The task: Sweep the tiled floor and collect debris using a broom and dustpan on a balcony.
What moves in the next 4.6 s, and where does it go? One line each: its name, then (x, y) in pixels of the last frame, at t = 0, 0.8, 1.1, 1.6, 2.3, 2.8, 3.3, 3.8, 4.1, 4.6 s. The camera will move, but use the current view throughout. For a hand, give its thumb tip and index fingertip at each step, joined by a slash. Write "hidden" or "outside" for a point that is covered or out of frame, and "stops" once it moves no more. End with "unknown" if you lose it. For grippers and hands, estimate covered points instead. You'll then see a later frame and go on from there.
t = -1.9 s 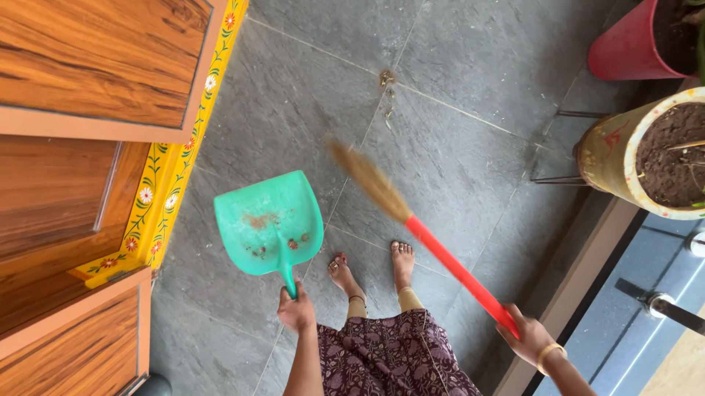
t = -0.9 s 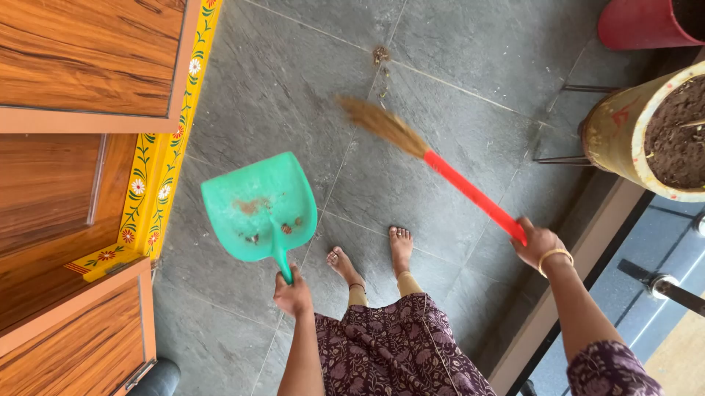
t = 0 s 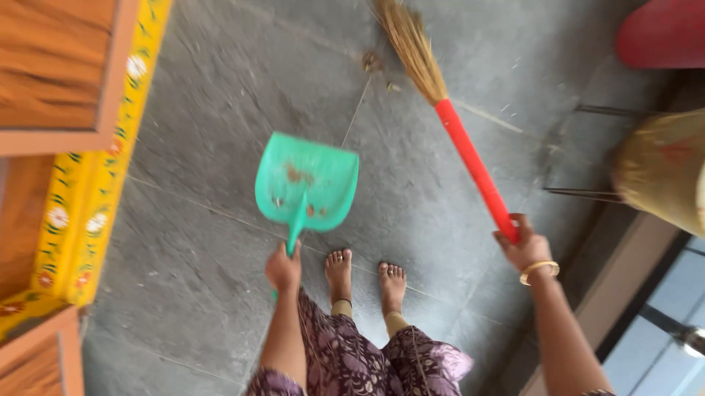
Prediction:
grass broom with red handle: (451, 121) (434, 162) (432, 167) (419, 180) (424, 204) (441, 235) (444, 202) (433, 224) (418, 220) (461, 209)
green plastic dustpan: (305, 187) (336, 138) stops
small pile of brown dust and debris: (371, 63) (371, 63) (371, 63) (375, 68) (381, 76) (361, 116) (343, 119) (335, 123) (330, 123) (316, 141)
left hand: (299, 243)/(290, 252) (322, 190)/(304, 179) (402, 228)/(394, 234) (448, 297)/(452, 289) (463, 288)/(456, 282) (473, 300)/(473, 292) (474, 290)/(476, 272) (484, 311)/(468, 285) (469, 279)/(467, 267) (517, 295)/(477, 258)
right hand: (495, 235)/(511, 218) (460, 276)/(472, 262) (451, 295)/(464, 273) (439, 307)/(445, 297) (433, 312)/(436, 296) (457, 338)/(456, 325) (456, 309)/(457, 290) (468, 332)/(466, 318) (464, 325)/(461, 302) (484, 326)/(487, 303)

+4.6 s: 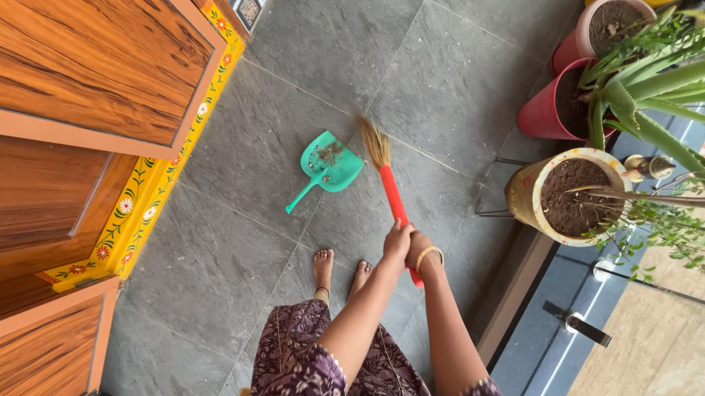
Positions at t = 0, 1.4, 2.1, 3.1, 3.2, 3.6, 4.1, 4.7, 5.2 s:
grass broom with red handle: (391, 190) (400, 220) (386, 224) (363, 207) (367, 205) (337, 204) (253, 283) outside outside
left hand: (412, 227)/(399, 217) (422, 258)/(406, 247) (411, 261)/(396, 252) (399, 238)/(385, 231) (403, 243)/(388, 238) (380, 240)/(356, 234) (278, 306)/(264, 304) outside outside
right hand: (403, 259)/(407, 248) (411, 289)/(416, 279) (402, 292)/(408, 275) (403, 270)/(402, 252) (405, 273)/(406, 257) (382, 270)/(381, 240) (319, 292)/(322, 286) outside outside

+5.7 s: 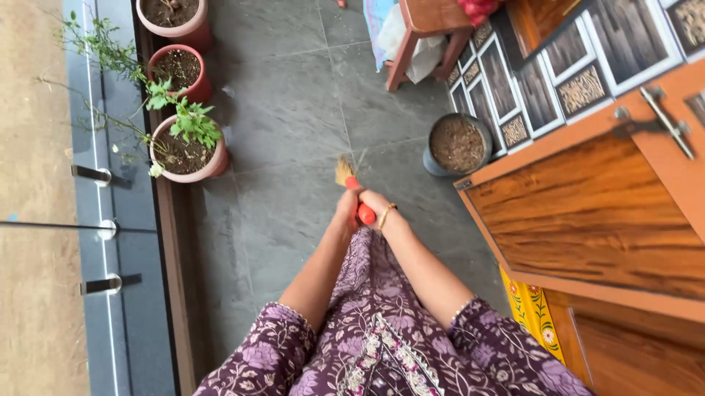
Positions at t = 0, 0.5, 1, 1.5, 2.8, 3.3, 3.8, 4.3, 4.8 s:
grass broom with red handle: (354, 186) (328, 85) outside outside outside outside outside outside outside
left hand: (364, 188)/(367, 192) (337, 85)/(342, 90) outside outside outside outside outside outside outside
right hand: (356, 199)/(351, 199) (334, 101)/(330, 105) outside outside outside outside outside outside outside

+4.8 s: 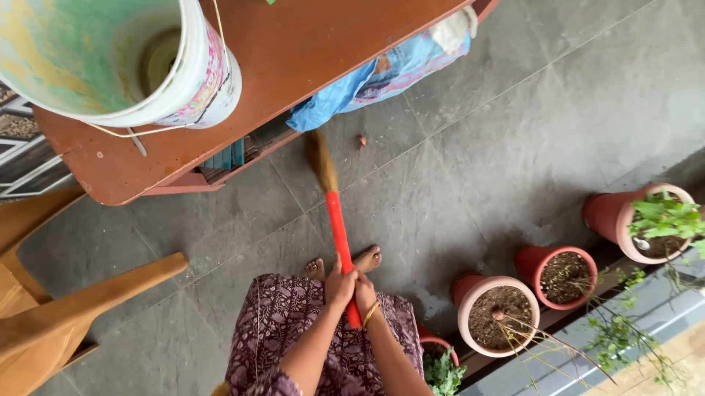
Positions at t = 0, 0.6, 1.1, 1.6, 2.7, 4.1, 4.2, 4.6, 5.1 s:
grass broom with red handle: (337, 220) (362, 211) (404, 206) (434, 204) (478, 159) (619, 136) (614, 146) (642, 120) (594, 97)
small reddish onion: (361, 141) (361, 141) (361, 141) (361, 141) (361, 141) outside (446, 10) stops
left hand: (354, 272)/(335, 250) (384, 262)/(366, 241) (424, 255)/(403, 233) (477, 260)/(447, 240) (501, 203)/(470, 189) (668, 181)/(650, 171) (670, 184)/(648, 173) (679, 158)/(660, 151) (661, 116)/(631, 116)
right hand: (355, 278)/(350, 264) (383, 262)/(373, 258) (421, 262)/(411, 253) (463, 270)/(456, 264) (502, 210)/(488, 204) (650, 198)/(636, 179) (658, 197)/(636, 181) (687, 169)/(667, 155) (633, 140)/(612, 132)

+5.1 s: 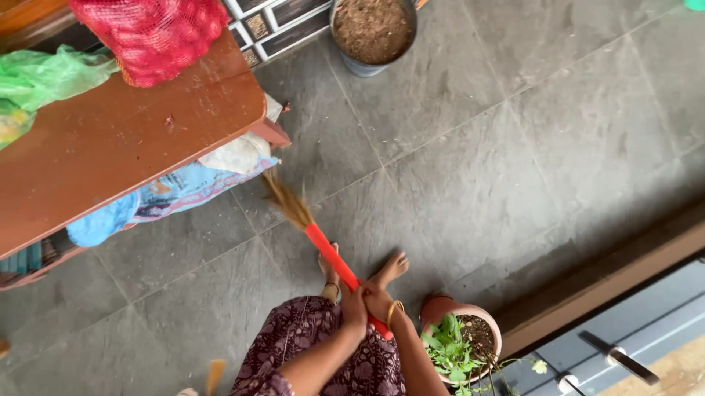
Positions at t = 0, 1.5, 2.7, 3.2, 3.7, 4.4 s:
grass broom with red handle: (326, 249) (307, 143) (376, 154) (406, 178) (461, 169) (472, 189)
small reddish onion: (286, 108) (286, 108) (387, 112) (449, 84) stops
left hand: (363, 286)/(352, 275) (327, 181)/(320, 173) (385, 188)/(378, 179) (428, 218)/(421, 210) (474, 219)/(457, 203) (496, 233)/(474, 223)
right hand: (366, 293)/(356, 279) (329, 188)/(328, 182) (381, 201)/(371, 200) (425, 229)/(420, 220) (472, 229)/(468, 215) (500, 245)/(493, 227)

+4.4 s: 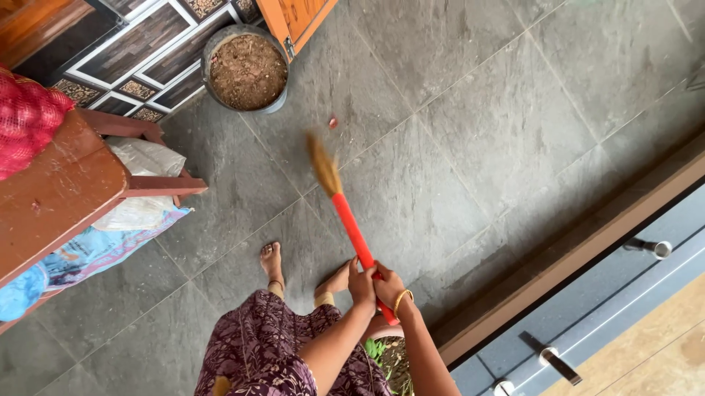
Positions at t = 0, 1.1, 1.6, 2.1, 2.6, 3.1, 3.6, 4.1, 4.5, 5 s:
grass broom with red handle: (349, 222) (354, 150) (398, 144) (350, 120) (456, 114) (438, 113) (494, 102) (429, 169) (483, 148) (444, 213)
small reddish onion: (333, 122) (333, 122) (389, 40) (414, 9) outside outside stops
left hand: (373, 265)/(358, 254) (386, 185)/(372, 181) (410, 190)/(397, 179) (379, 151)/(362, 146) (471, 159)/(451, 146) (467, 152)/(448, 144) (505, 148)/(488, 133) (470, 198)/(453, 190) (508, 196)/(485, 183) (485, 238)/(463, 233)
right hand: (377, 276)/(374, 258) (391, 196)/(383, 182) (410, 205)/(405, 191) (380, 163)/(370, 157) (468, 170)/(460, 161) (468, 164)/(462, 151) (500, 157)/(494, 146) (471, 209)/(460, 198) (508, 208)/(501, 191) (489, 250)/(477, 245)

